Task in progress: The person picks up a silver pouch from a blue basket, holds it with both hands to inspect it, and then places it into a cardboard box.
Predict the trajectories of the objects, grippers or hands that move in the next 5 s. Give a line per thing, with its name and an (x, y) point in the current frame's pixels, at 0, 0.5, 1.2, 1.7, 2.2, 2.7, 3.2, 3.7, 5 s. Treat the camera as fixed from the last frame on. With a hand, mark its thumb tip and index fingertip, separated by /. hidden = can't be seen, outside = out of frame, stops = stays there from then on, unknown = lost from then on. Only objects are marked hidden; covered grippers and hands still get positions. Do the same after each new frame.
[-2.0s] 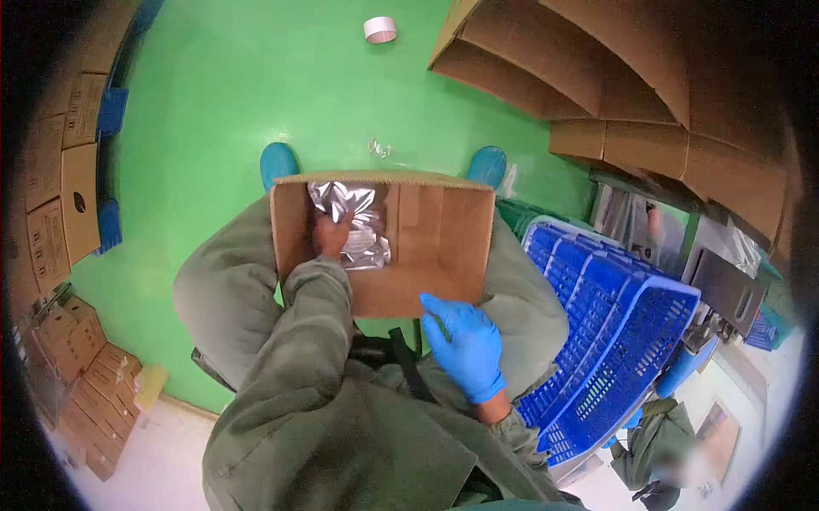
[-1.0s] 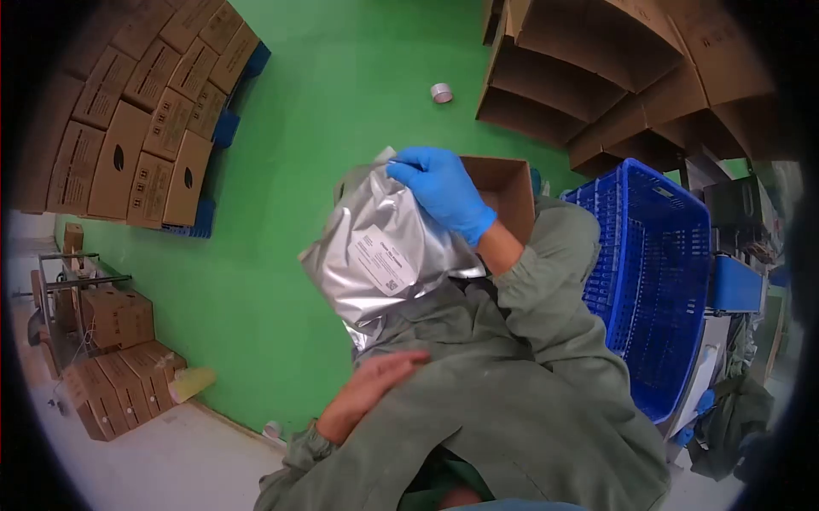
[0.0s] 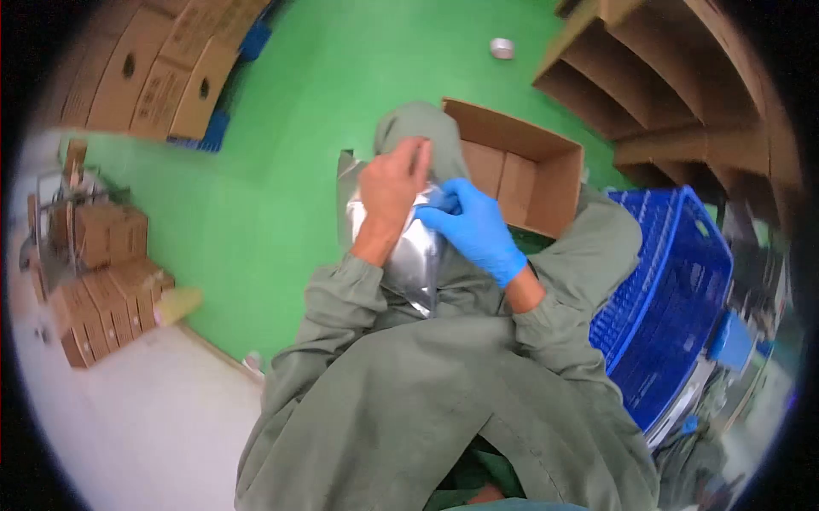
silver foil pouch: (403, 243) (421, 221) (420, 204) (419, 191) (470, 105) (433, 174) (399, 194) (399, 193) (406, 194)
left hand: (424, 150)/(419, 146) (335, 192)/(312, 181) (333, 174)/(350, 181) (324, 163)/(346, 188) (495, 286)/(450, 155) (338, 203)/(357, 185) (307, 167)/(335, 184) (317, 142)/(336, 172) (313, 142)/(336, 160)
right hand: (433, 209)/(447, 199) (507, 276)/(510, 258) (452, 117)/(450, 117) (489, 112)/(487, 115) (444, 252)/(438, 206) (356, 198)/(346, 157) (463, 103)/(457, 98) (470, 103)/(464, 97) (484, 115)/(469, 114)

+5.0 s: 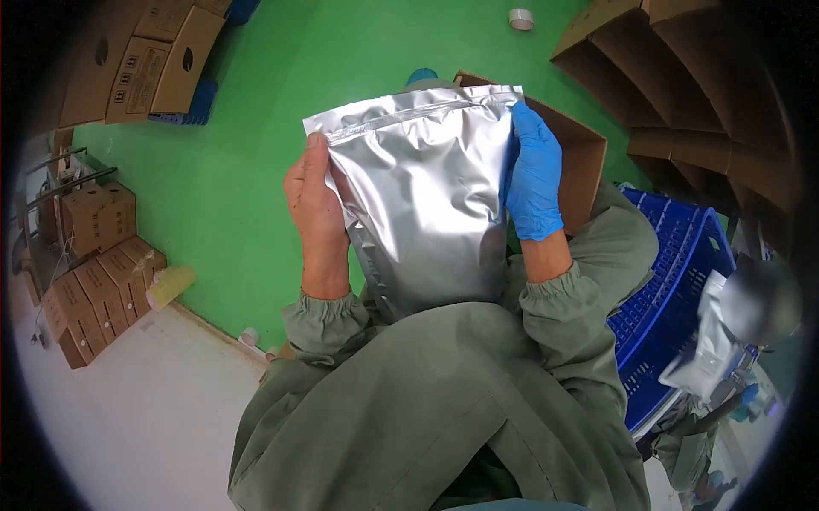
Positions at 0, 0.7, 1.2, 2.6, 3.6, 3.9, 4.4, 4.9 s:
left hand: (311, 135)/(340, 158) (310, 132)/(343, 138) (310, 134)/(344, 136) (320, 138)/(344, 158) (325, 145)/(345, 143) (321, 144)/(345, 149) (321, 140)/(343, 165) (324, 141)/(343, 170)

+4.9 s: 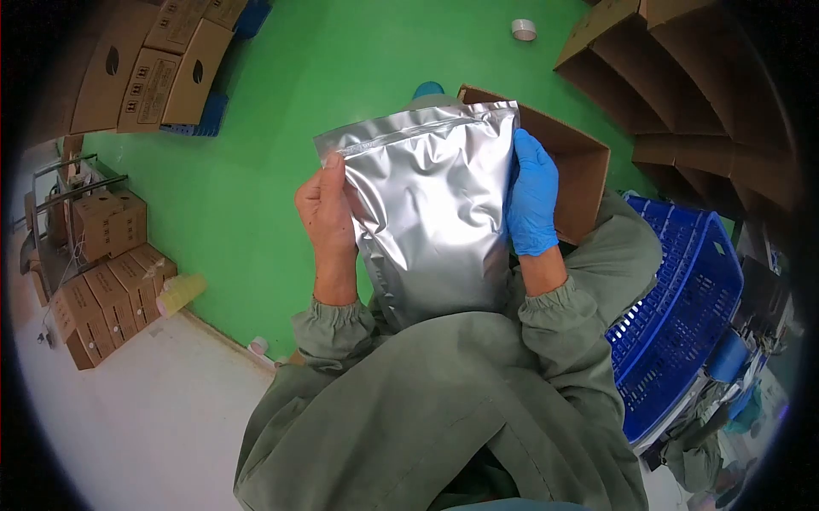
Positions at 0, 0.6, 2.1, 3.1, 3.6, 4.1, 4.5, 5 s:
left hand: (333, 157)/(351, 184) (334, 163)/(353, 171) (310, 164)/(340, 168) (311, 164)/(340, 177) (312, 165)/(339, 177) (313, 164)/(349, 186) (331, 156)/(354, 186) (333, 156)/(354, 169)

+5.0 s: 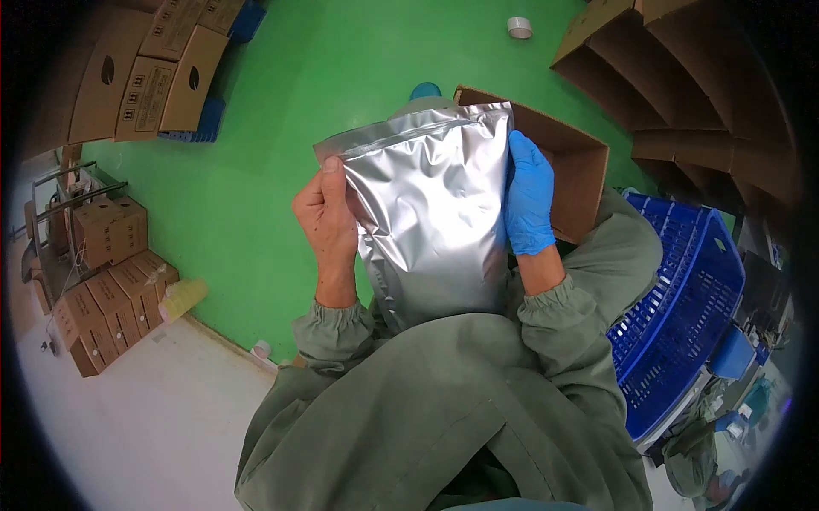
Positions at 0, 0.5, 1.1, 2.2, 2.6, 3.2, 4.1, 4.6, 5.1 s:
silver foil pouch: (426, 215) (426, 215) (427, 216) (427, 215) (424, 213) (516, 114) (487, 162) stops
silver foil pouch: hidden hidden hidden hidden hidden hidden (653, 292) (752, 356) (608, 275)
left hand: (328, 163)/(350, 175) (332, 160)/(356, 183) (329, 158)/(354, 191) (330, 158)/(353, 186) (393, 228)/(386, 224) (502, 116)/(504, 114) (531, 206)/(540, 191) (666, 336)/(686, 269) (615, 279)/(601, 237)
right hand: (518, 138)/(500, 137) (518, 138)/(500, 135) (519, 138)/(501, 135) (518, 142)/(502, 137) (483, 248)/(482, 228) (572, 165)/(581, 136) (646, 313)/(640, 319) (723, 403)/(737, 389) (632, 302)/(646, 283)

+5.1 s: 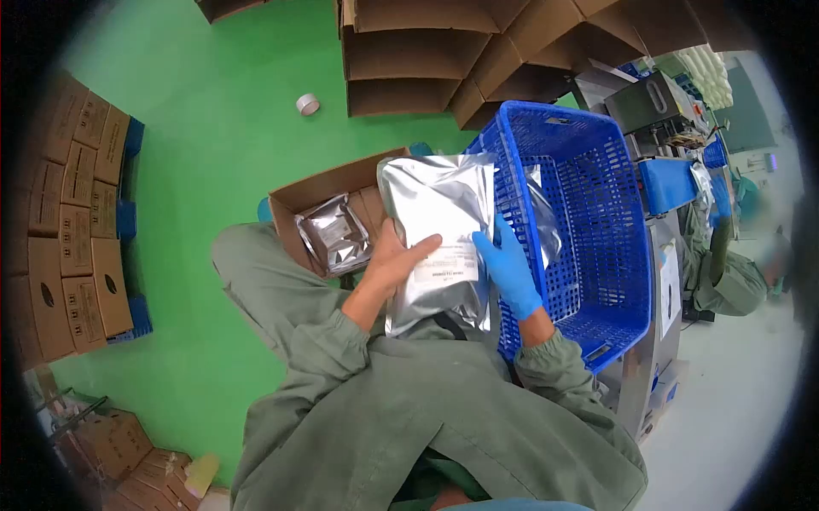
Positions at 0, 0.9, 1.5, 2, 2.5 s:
silver foil pouch: (439, 240) (359, 131) (364, 208) (368, 205) (330, 211)
silver foil pouch: hidden hidden (649, 192) (557, 178) (483, 145)
left hand: (438, 239)/(413, 218) (361, 174)/(356, 170) (379, 235)/(366, 233) (375, 230)/(366, 221) (443, 228)/(432, 181)
right hand: (474, 241)/(486, 215) (393, 170)/(406, 150) (643, 221)/(673, 238) (583, 195)/(586, 194) (558, 180)/(547, 165)

